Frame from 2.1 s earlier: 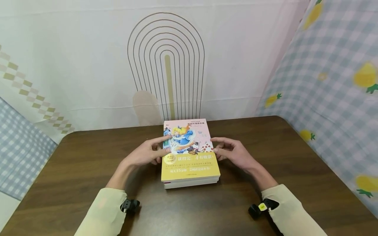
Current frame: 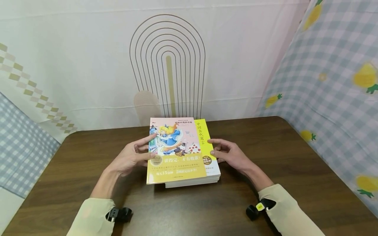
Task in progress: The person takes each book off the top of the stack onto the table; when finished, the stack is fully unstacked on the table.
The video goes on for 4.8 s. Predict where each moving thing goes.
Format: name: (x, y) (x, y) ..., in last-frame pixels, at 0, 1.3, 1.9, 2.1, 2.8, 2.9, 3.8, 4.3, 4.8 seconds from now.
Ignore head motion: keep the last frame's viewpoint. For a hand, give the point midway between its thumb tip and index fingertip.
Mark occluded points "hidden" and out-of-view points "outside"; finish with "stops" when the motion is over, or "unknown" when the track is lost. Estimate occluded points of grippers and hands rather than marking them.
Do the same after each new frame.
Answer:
pink and yellow Alice book: (174, 149) (151, 142) (151, 143) (145, 143) (130, 149) (128, 151) (124, 159) (120, 160) (117, 162)
left hand: (158, 144) (133, 137) (130, 136) (124, 137) (109, 142) (107, 144) (107, 150) (104, 152) (102, 155)
right hand: (211, 147) (211, 147) (225, 153) stops

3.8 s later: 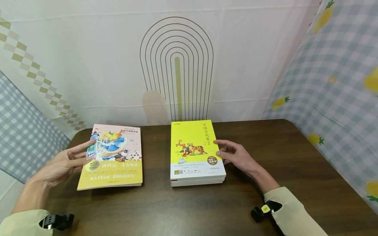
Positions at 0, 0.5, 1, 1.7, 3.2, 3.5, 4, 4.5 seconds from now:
pink and yellow Alice book: (113, 155) (109, 158) (107, 160) (101, 160) (93, 163) stops
left hand: (96, 148) (94, 151) (92, 155) (86, 157) unknown

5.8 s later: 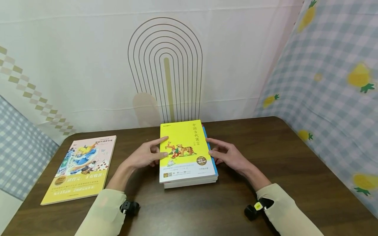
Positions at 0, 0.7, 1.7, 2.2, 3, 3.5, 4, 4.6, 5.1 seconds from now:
yellow book with tiger: (184, 150) (177, 152) (172, 150) (166, 147) (142, 142) (130, 147) (132, 158) (136, 162) (137, 163)
left hand: (169, 146) (162, 148) (156, 144) (150, 140) (123, 137) (110, 142) (115, 150) (122, 156) (123, 158)

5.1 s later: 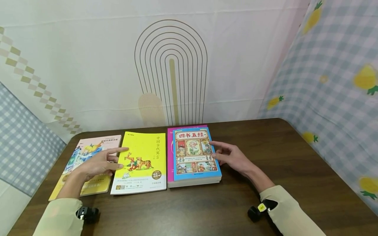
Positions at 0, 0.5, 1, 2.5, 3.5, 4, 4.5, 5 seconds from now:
small blue illustrated book: (194, 153) (194, 153) (194, 153) (194, 153) (203, 155) (210, 151) (225, 138) (240, 139)
left hand: (128, 157) (128, 158) (125, 156) (174, 152) stops
right hand: (212, 148) (212, 148) (212, 148) (212, 148) (219, 149) (225, 143) (242, 132) (255, 134)

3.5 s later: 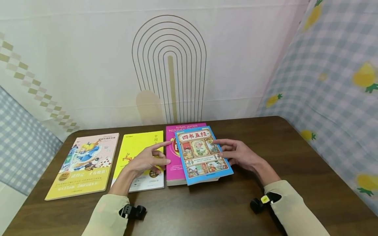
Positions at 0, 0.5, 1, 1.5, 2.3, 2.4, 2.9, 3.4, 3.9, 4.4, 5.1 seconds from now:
small blue illustrated book: (202, 153) (209, 149) (224, 136) (239, 137) (236, 149) stops
magenta fairy tale book: (175, 153) (175, 153) (175, 153) (175, 153) (175, 153) (175, 153) (175, 153) (175, 153) (175, 153) (191, 151) (197, 153)
right hand: (218, 147) (224, 141) (240, 131) (254, 132) (249, 144) (249, 145) (249, 142) (225, 138) (206, 143) (209, 143) (215, 144)

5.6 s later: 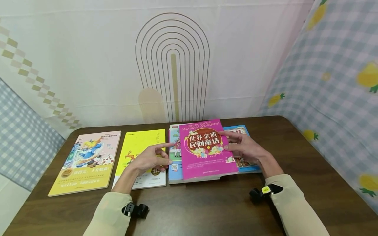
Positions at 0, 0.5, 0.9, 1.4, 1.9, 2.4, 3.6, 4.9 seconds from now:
magenta fairy tale book: (206, 147) (216, 141) (229, 134) (247, 133) (260, 136) (272, 137) (281, 145) (279, 146)
right hand: (222, 138) (234, 132) (247, 126) (266, 125) (278, 127) (291, 129) (297, 135) (275, 127)

